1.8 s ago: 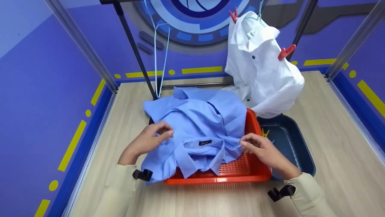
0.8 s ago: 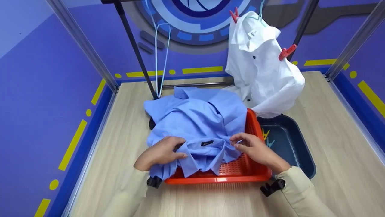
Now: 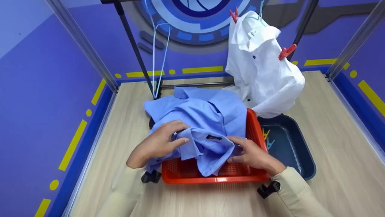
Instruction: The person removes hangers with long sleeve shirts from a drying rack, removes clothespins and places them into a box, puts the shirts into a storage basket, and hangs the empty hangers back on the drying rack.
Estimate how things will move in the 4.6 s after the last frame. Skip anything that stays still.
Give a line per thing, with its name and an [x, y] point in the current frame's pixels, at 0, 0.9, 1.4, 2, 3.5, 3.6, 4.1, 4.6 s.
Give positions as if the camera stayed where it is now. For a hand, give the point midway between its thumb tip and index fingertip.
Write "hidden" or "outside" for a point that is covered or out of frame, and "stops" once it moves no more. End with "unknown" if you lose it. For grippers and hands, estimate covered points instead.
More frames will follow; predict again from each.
left hand: [193, 139] [202, 138] [208, 135] [220, 137] [218, 130] [219, 132] [219, 134] [219, 136]
right hand: [226, 152] [230, 145] [225, 139] [221, 135] [220, 143] [221, 143] [219, 145] [219, 146]

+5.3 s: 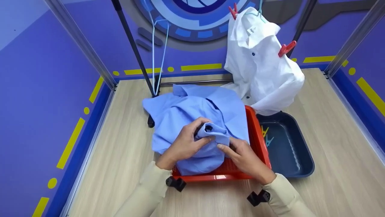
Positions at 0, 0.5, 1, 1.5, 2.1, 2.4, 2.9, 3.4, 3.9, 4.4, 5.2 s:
light blue long sleeve shirt: [196, 123] [196, 123] [196, 121] [196, 122] [196, 123] [196, 122] [195, 122] [195, 119] [194, 117] stops
left hand: [216, 134] [218, 139] [218, 141] [217, 139] [220, 143] [216, 140] [218, 142] [212, 135] [214, 126] [222, 128] [215, 135]
right hand: [217, 145] [220, 144] [221, 145] [222, 144] [222, 146] [222, 144] [224, 143] [225, 137] [223, 135] [221, 128] [220, 142]

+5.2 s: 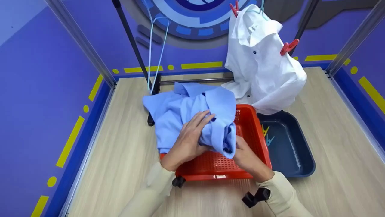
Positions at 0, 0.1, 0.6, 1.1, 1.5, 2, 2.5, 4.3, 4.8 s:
light blue long sleeve shirt: [192, 115] [192, 115] [189, 113] [188, 113] [187, 113] [189, 113] [193, 118] [217, 135] [210, 131]
left hand: [216, 134] [214, 135] [200, 130] [197, 128] [198, 126] [203, 130] [216, 139] [256, 154] [236, 142]
right hand: [220, 142] [219, 145] [233, 135] [255, 139] stops

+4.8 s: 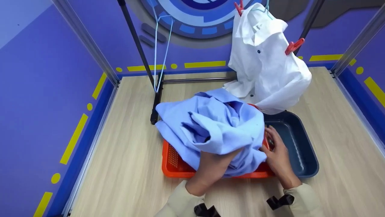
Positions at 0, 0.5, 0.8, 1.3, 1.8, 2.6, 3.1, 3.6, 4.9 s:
light blue long sleeve shirt: [214, 130] [210, 128] [208, 127] [203, 123] [203, 119] [201, 119] [202, 118] [199, 116] [197, 114]
left hand: [239, 141] [231, 133] [227, 128] [218, 126] [198, 121] [227, 140] [216, 129] [222, 119] [213, 119]
right hand: [263, 137] [252, 137] [229, 152] [233, 142] [233, 136] [234, 124] [233, 120] [222, 127] [257, 133]

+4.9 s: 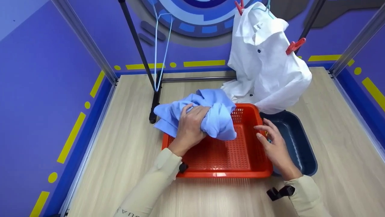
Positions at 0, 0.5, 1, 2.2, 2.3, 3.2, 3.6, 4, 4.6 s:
light blue long sleeve shirt: [197, 113] [198, 113] [200, 116] [244, 148] [240, 145] [213, 141] [212, 139] [212, 140] [214, 144]
left hand: [213, 118] [212, 118] [218, 130] [241, 147] [238, 141] [193, 134] [195, 122] [199, 140] [207, 141]

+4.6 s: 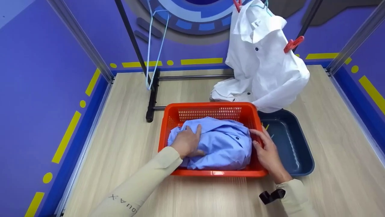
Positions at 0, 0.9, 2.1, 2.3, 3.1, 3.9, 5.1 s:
left hand: [204, 140] [231, 141] [212, 136] [199, 141] [220, 145] [206, 160] [168, 135]

